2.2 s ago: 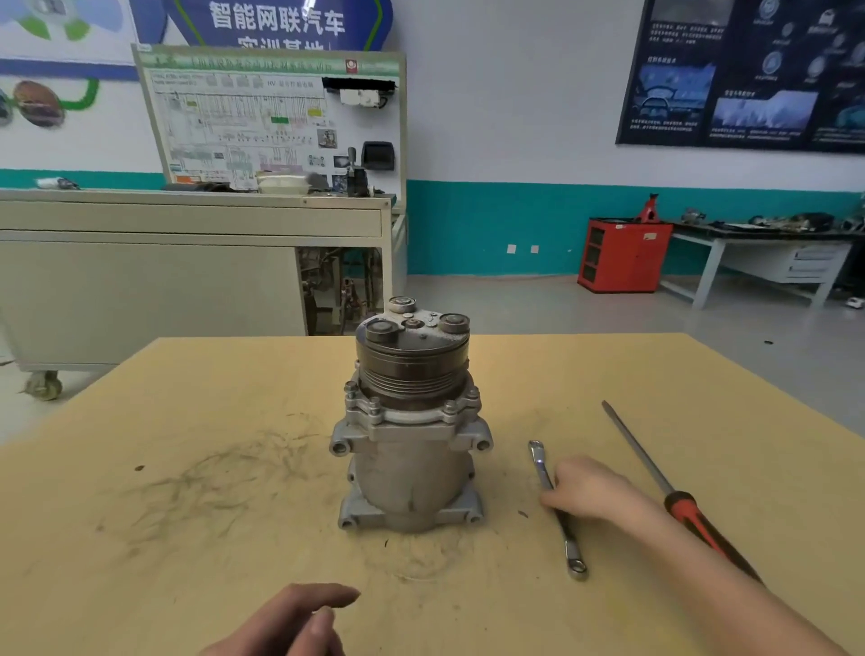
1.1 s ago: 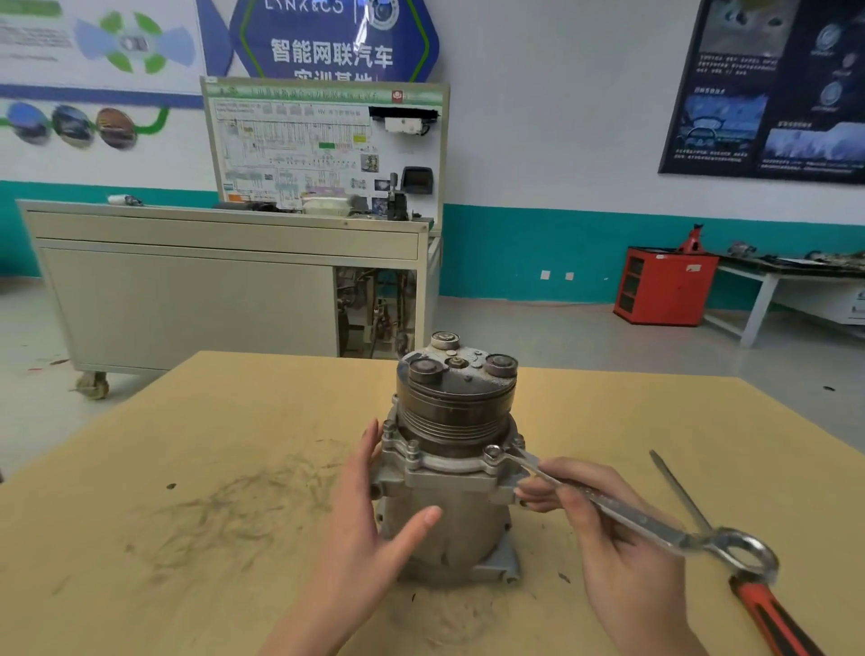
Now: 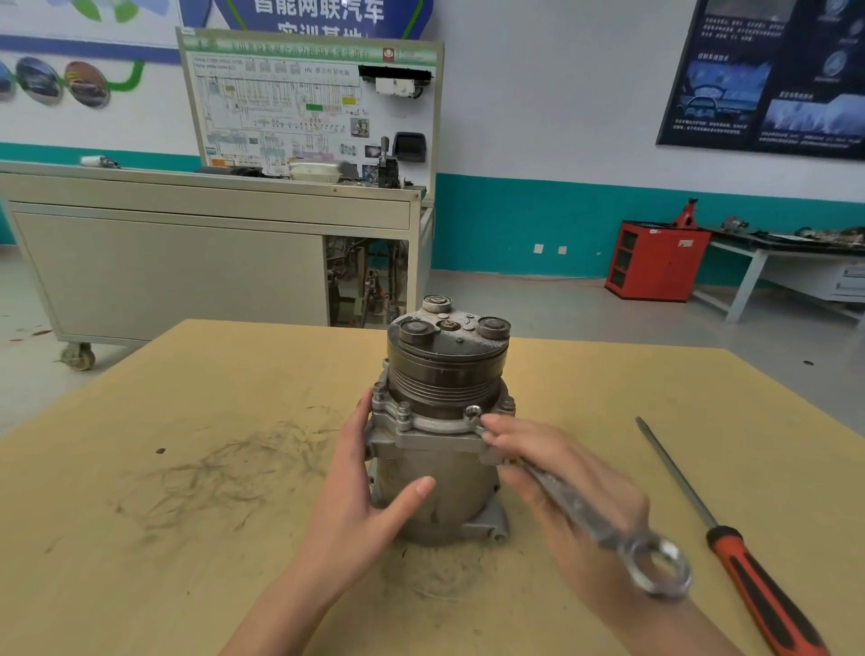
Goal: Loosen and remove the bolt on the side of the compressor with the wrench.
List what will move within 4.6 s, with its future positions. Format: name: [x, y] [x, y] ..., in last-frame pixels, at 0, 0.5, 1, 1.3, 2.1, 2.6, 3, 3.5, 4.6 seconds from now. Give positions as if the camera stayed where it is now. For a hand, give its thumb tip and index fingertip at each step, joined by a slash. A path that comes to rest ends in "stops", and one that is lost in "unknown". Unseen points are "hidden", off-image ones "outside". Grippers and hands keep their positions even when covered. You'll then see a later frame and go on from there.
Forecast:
silver offset ring wrench: [554, 488] [567, 500] [554, 502] [604, 406] [582, 489] [554, 371] [593, 447] [552, 378] [606, 417]
right hand: [505, 452]/[490, 438] [522, 461]/[507, 446] [509, 454]/[497, 446] [574, 390]/[562, 401] [534, 438]/[504, 434] [562, 349]/[545, 353] [572, 418]/[527, 408] [559, 359]/[545, 356] [595, 399]/[582, 399]

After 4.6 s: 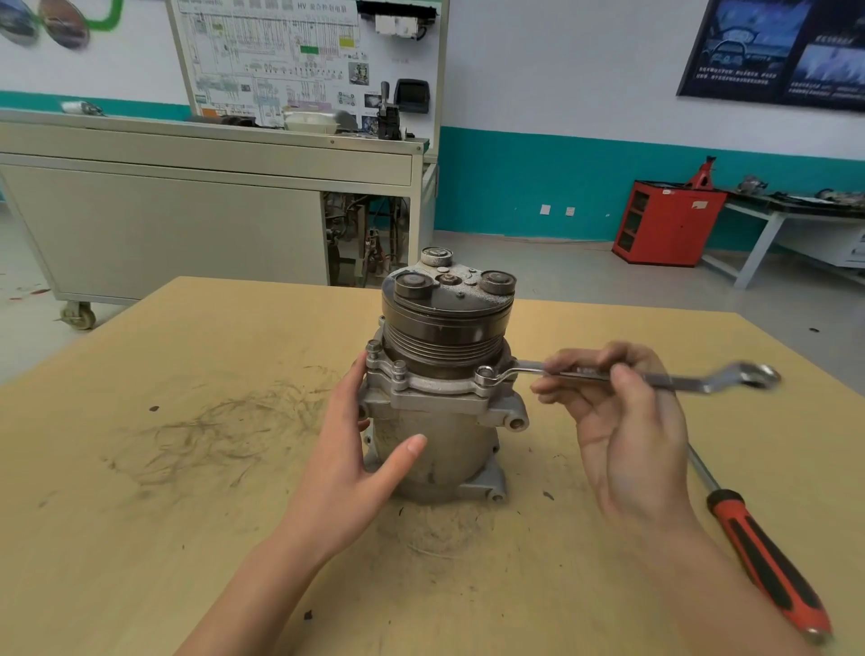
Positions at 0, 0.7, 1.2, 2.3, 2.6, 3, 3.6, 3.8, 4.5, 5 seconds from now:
silver offset ring wrench: [616, 379] [616, 408] [597, 353] [593, 443] [615, 365] [542, 317] [605, 426] [613, 432] [605, 426] [628, 412]
right hand: [604, 359]/[591, 359] [566, 380]/[534, 383] [578, 339]/[581, 332] [531, 411]/[517, 398] [579, 352]/[576, 334] [544, 301]/[531, 295] [579, 391]/[536, 379] [595, 394]/[546, 384] [568, 402]/[536, 388] [601, 385]/[574, 395]

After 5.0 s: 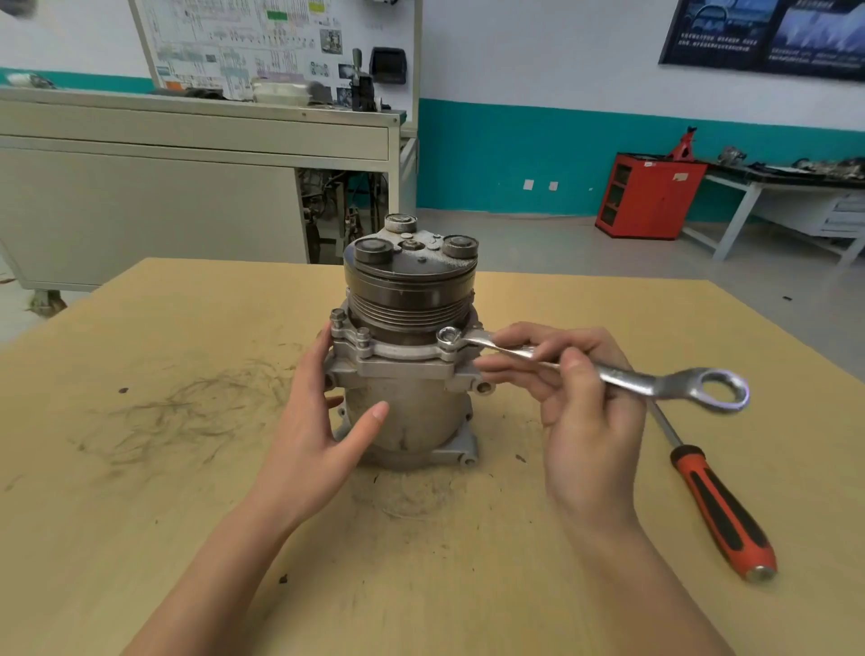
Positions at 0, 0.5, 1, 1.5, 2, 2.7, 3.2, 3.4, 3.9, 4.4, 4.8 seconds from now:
silver offset ring wrench: [584, 368] [514, 289] [555, 338] [547, 389] [552, 377] [543, 395] [577, 368] [551, 297] [499, 282] [580, 297] [530, 395]
right hand: [559, 343]/[533, 354] [525, 260]/[516, 279] [515, 309]/[484, 310] [528, 354]/[481, 355] [506, 346]/[488, 339] [477, 357]/[475, 332] [517, 330]/[489, 335] [523, 285]/[520, 292] [499, 261]/[483, 277] [553, 267]/[518, 278] [499, 371]/[480, 356]

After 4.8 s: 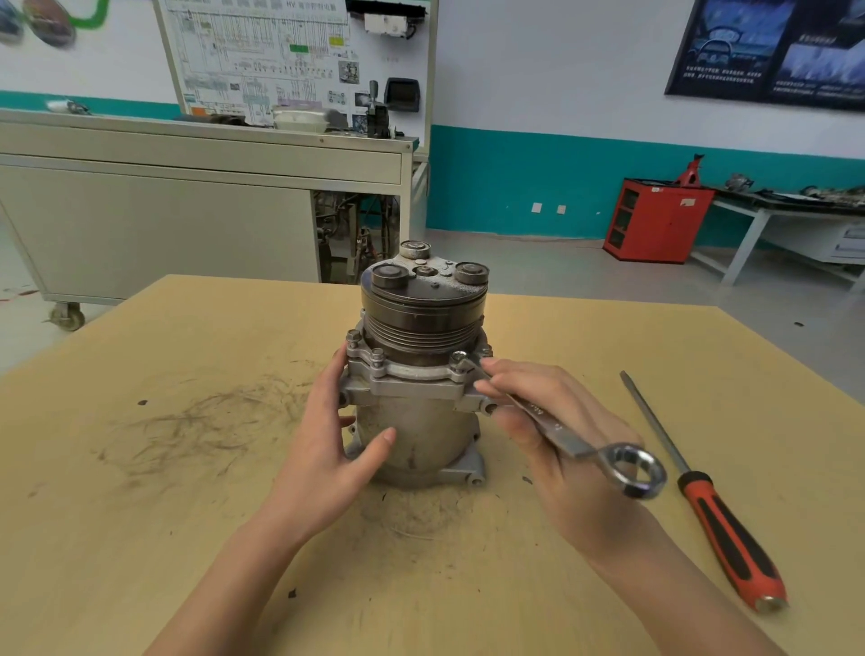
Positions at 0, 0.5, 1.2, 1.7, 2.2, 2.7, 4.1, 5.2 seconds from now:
silver offset ring wrench: [537, 417] [517, 316] [587, 325] [551, 416] [501, 301] [580, 346] [586, 319] [534, 288]
right hand: [507, 393]/[488, 378] [529, 293]/[511, 305] [578, 296]/[545, 313] [527, 394]/[493, 388] [505, 276]/[493, 293] [556, 319]/[534, 327] [574, 289]/[544, 311] [547, 258]/[526, 281]

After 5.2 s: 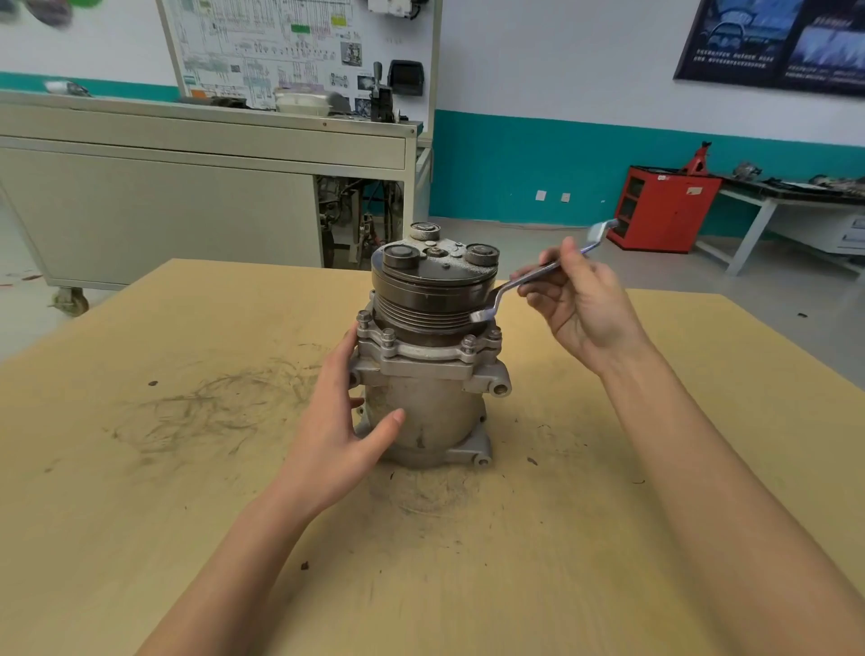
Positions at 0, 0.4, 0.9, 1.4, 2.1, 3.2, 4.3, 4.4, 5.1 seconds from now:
silver offset ring wrench: [543, 271] [575, 356] [578, 386] [508, 285] [591, 284] [531, 268] [545, 394] [545, 384] [514, 284]
right hand: [557, 241]/[535, 263] [532, 334]/[523, 323] [549, 359]/[531, 359] [509, 260]/[497, 281] [593, 249]/[562, 278] [547, 239]/[531, 257] [511, 382]/[503, 355] [512, 372]/[503, 350] [518, 258]/[509, 277]

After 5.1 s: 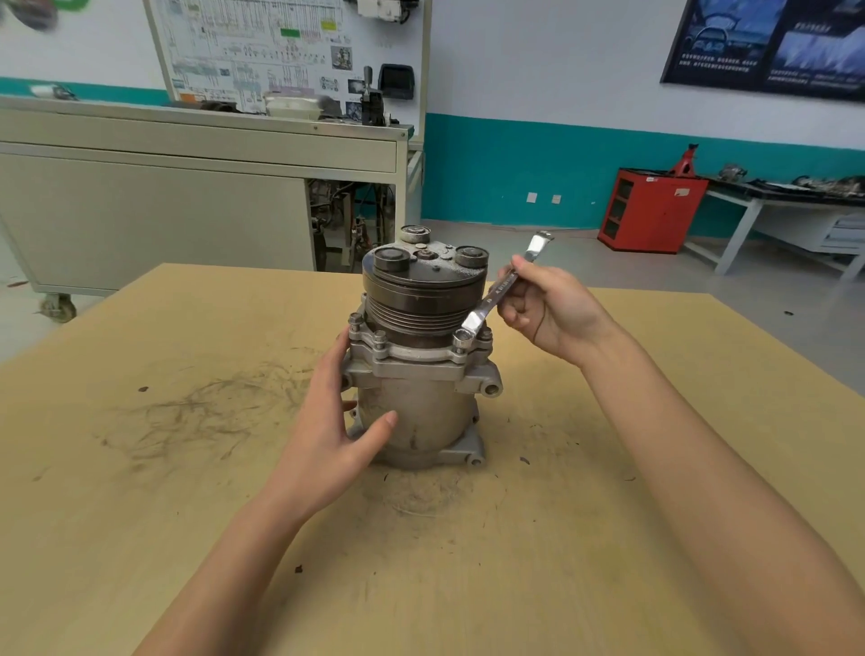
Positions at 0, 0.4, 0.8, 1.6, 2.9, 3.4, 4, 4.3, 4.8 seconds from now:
silver offset ring wrench: [504, 285] [598, 271] [558, 370] [495, 287] [497, 298] [569, 271] [586, 332] [582, 369] [510, 273]
right hand: [507, 260]/[499, 279] [594, 245]/[572, 263] [514, 346]/[503, 335] [492, 268]/[484, 280] [481, 312]/[464, 319] [581, 226]/[563, 254] [568, 308]/[561, 317] [555, 339]/[554, 343] [513, 248]/[500, 264]

